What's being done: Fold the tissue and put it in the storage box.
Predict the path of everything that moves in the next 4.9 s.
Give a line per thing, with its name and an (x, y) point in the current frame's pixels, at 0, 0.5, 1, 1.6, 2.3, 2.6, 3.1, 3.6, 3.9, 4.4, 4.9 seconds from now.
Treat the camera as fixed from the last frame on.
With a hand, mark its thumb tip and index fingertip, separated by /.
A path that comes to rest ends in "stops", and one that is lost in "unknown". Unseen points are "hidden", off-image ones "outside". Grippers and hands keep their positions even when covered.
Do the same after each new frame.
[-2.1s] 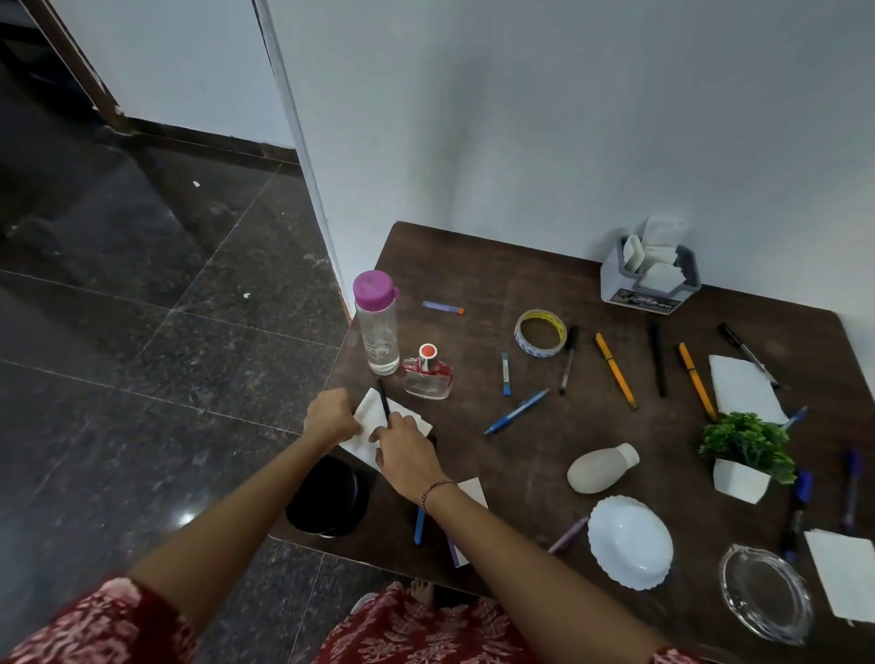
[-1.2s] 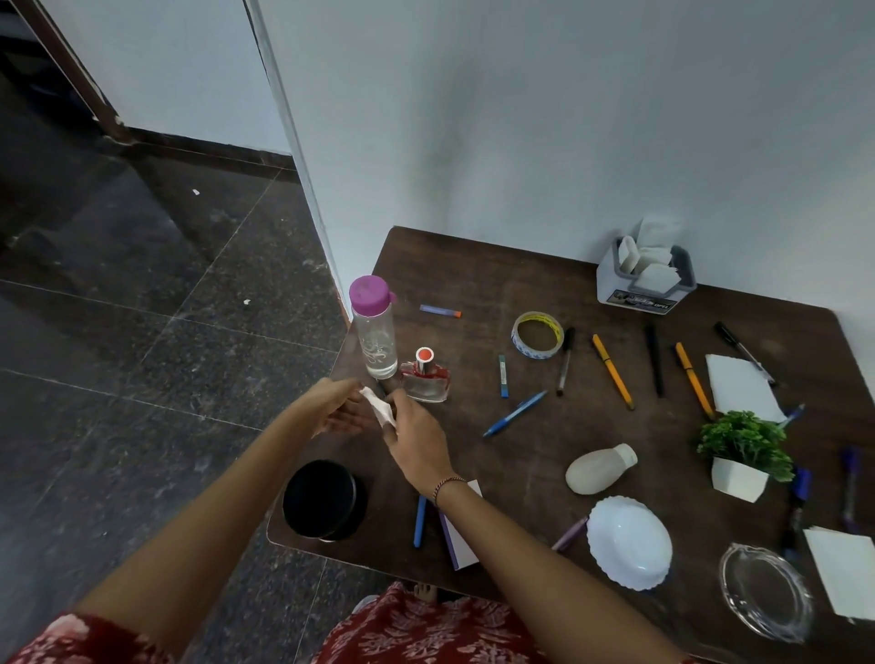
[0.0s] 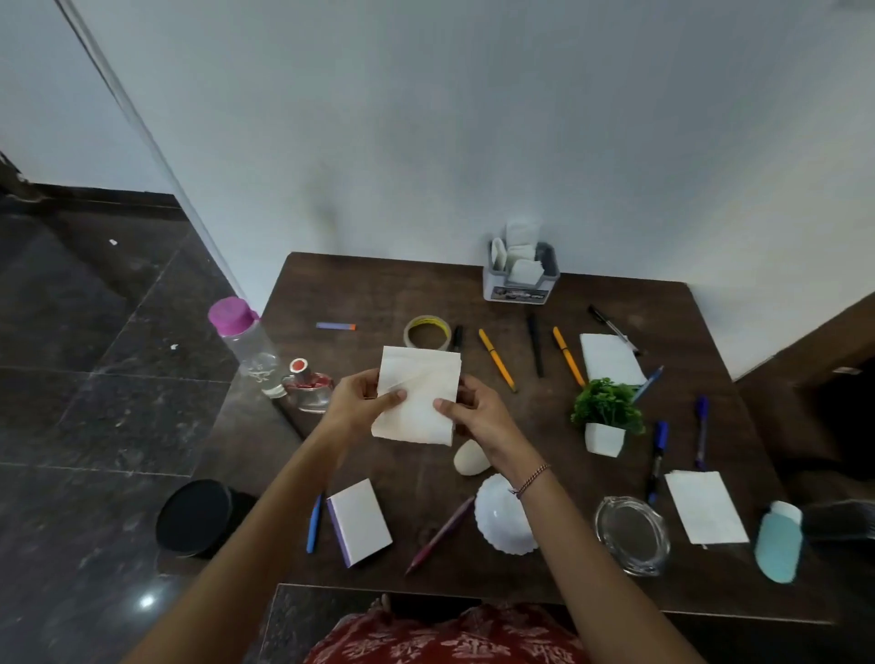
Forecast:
white paper tissue: (417, 394) (513, 376) (539, 363) (539, 319) (574, 241) (571, 240) (568, 244) (563, 240) (567, 235) (556, 239) (555, 238)
left hand: (407, 392)/(401, 376) (473, 344)/(495, 347) (531, 339)/(532, 342) (532, 301)/(531, 293) (574, 234)/(574, 246) (553, 225)/(580, 241) (550, 216)/(578, 242) (550, 210)/(572, 238) (549, 207)/(576, 234) (550, 209)/(564, 236) (567, 237)/(548, 235)
right hand: (434, 399)/(438, 377) (546, 372)/(534, 368) (575, 354)/(568, 356) (540, 317)/(546, 310) (578, 244)/(573, 246) (573, 244)/(562, 251) (564, 248)/(567, 250) (559, 242)/(560, 250) (571, 234)/(570, 239) (573, 234)/(552, 252) (567, 248)/(555, 250)

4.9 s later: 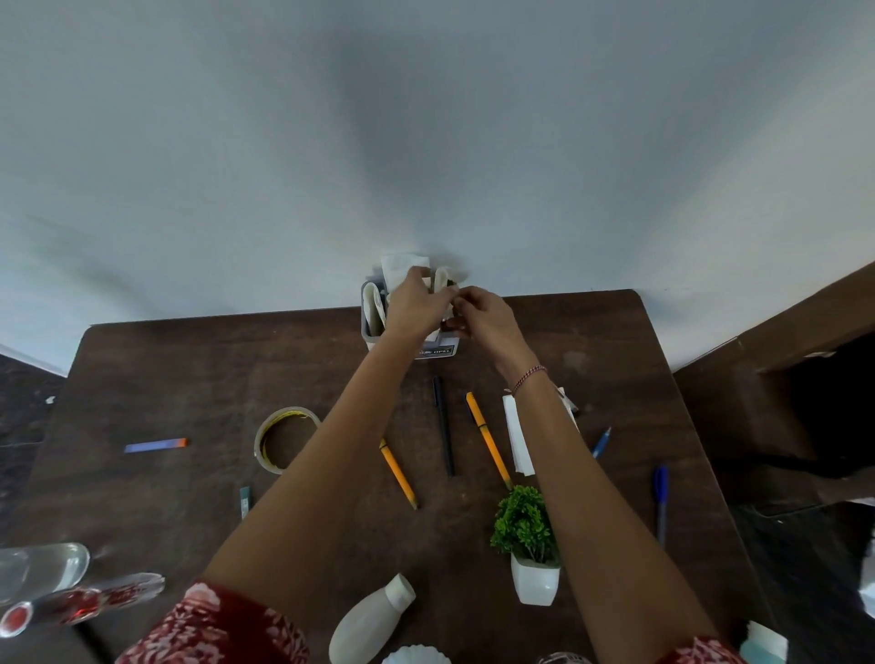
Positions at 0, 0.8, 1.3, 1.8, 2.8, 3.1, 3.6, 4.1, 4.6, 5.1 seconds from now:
white paper tissue: (443, 281) (448, 285) (462, 288) (471, 280) (456, 300) stops
white paper tissue: (520, 434) (520, 434) (520, 434) (520, 434) (520, 434) (520, 434) (552, 434) (540, 428) (532, 420) (501, 422)
left hand: (456, 286)/(434, 277) (423, 284)/(432, 270) (438, 263)/(454, 282) (433, 249)/(457, 283) (438, 260)/(449, 284) (487, 313)/(494, 325) (545, 398)/(528, 399) (533, 400)/(511, 401) (523, 410)/(520, 408) (486, 419)/(457, 391)
right hand: (459, 298)/(446, 298) (463, 296)/(464, 286) (482, 245)/(442, 276) (461, 283)/(473, 278) (472, 294)/(471, 285) (530, 339)/(528, 328) (569, 427)/(569, 411) (554, 429)/(568, 402) (545, 420)/(556, 404) (515, 422)/(526, 400)

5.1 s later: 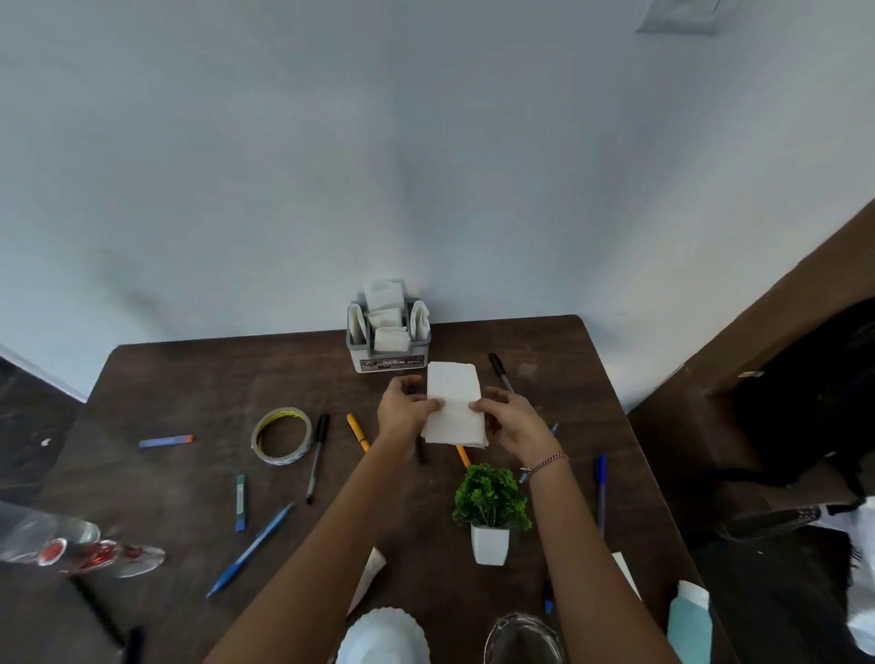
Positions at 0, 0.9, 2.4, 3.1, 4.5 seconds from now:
white paper tissue: (454, 404) (361, 473) (359, 406) (363, 281) (348, 302)
left hand: (443, 403)/(420, 384) (370, 429)/(363, 411) (345, 392)/(342, 383) (362, 313)/(331, 300) (343, 315)/(344, 311)
right hand: (467, 407)/(479, 394) (403, 429)/(402, 411) (368, 394)/(381, 385) (378, 297)/(392, 290) (353, 314)/(363, 303)

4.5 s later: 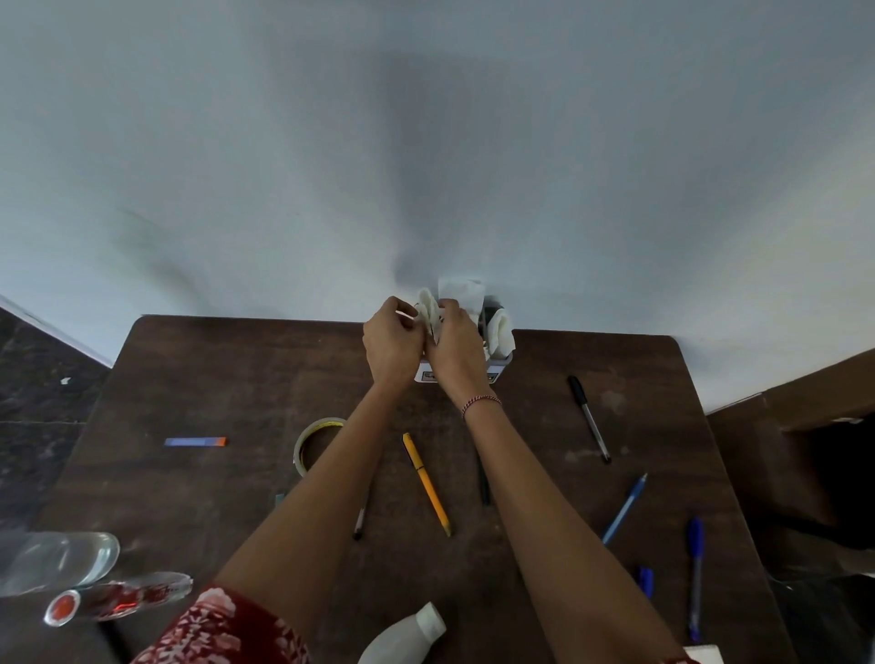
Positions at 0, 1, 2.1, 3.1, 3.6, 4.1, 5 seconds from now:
white paper tissue: (704, 654) (704, 654) (704, 654) outside outside (630, 592) (527, 538)
left hand: (413, 321)/(413, 316) (405, 317)/(407, 310) (508, 470)/(504, 456) outside (667, 656)/(675, 641) (628, 602)/(670, 630) (505, 537)/(540, 558)
right hand: (427, 323)/(438, 309) (426, 314)/(426, 313) (576, 497)/(560, 481) outside/(706, 634) outside/(716, 641) outside/(732, 619) (571, 557)/(569, 558)

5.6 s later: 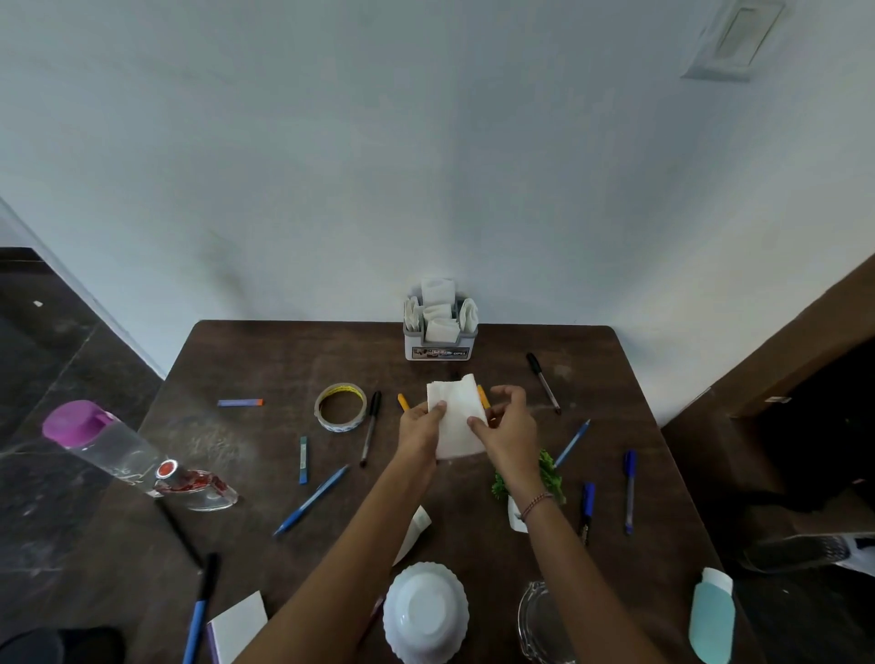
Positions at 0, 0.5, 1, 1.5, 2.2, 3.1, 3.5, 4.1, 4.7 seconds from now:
white paper tissue: (455, 416) (431, 377) (421, 362) (456, 299) (461, 284) (439, 311) stops
left hand: (443, 403)/(447, 406) (441, 398)/(446, 392) (413, 356)/(425, 353) (420, 317)/(428, 315) (426, 312)/(429, 305) (420, 313)/(428, 299) (418, 308)/(420, 308) (421, 304)/(428, 293) (417, 299)/(419, 283)
right hand: (471, 418)/(494, 389) (434, 394)/(429, 379) (443, 366)/(457, 358) (464, 311)/(471, 310) (473, 283)/(478, 281) (446, 312)/(444, 309) (445, 312)/(446, 308) (444, 319)/(445, 306) (451, 306)/(453, 297)

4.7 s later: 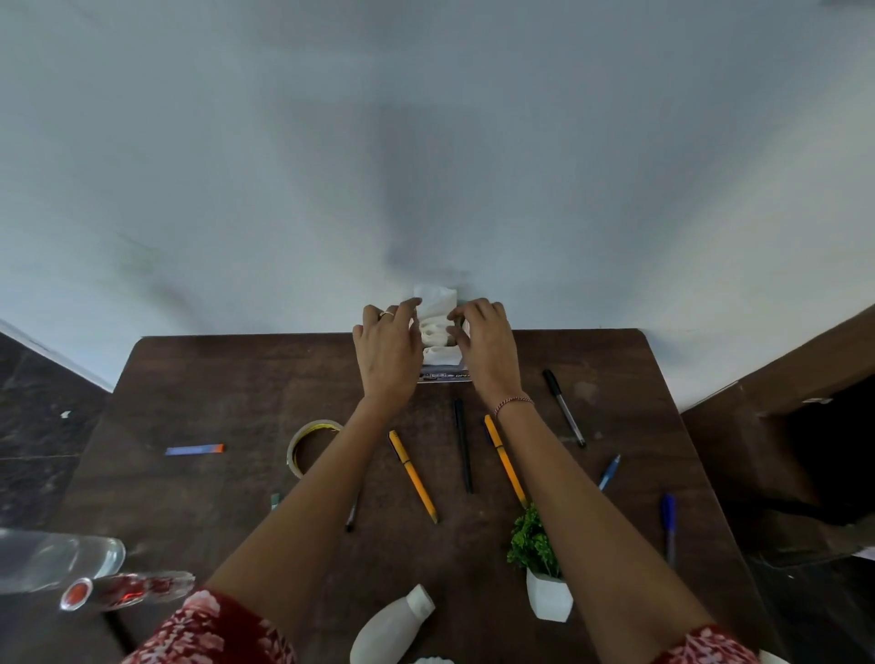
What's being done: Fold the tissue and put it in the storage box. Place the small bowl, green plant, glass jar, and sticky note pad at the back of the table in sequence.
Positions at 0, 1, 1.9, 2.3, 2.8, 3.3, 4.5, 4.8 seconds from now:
small white scalloped bowl: (433, 661) (433, 661) outside outside outside (437, 643) (522, 376) (519, 359)
left hand: (409, 323)/(411, 300) (410, 503)/(407, 475) outside outside outside outside (504, 394)/(485, 385) (511, 379)/(502, 375)
right hand: (453, 330)/(455, 317) (469, 498)/(461, 491) outside outside outside (467, 657)/(461, 658) (571, 404)/(584, 382) (561, 368)/(559, 366)

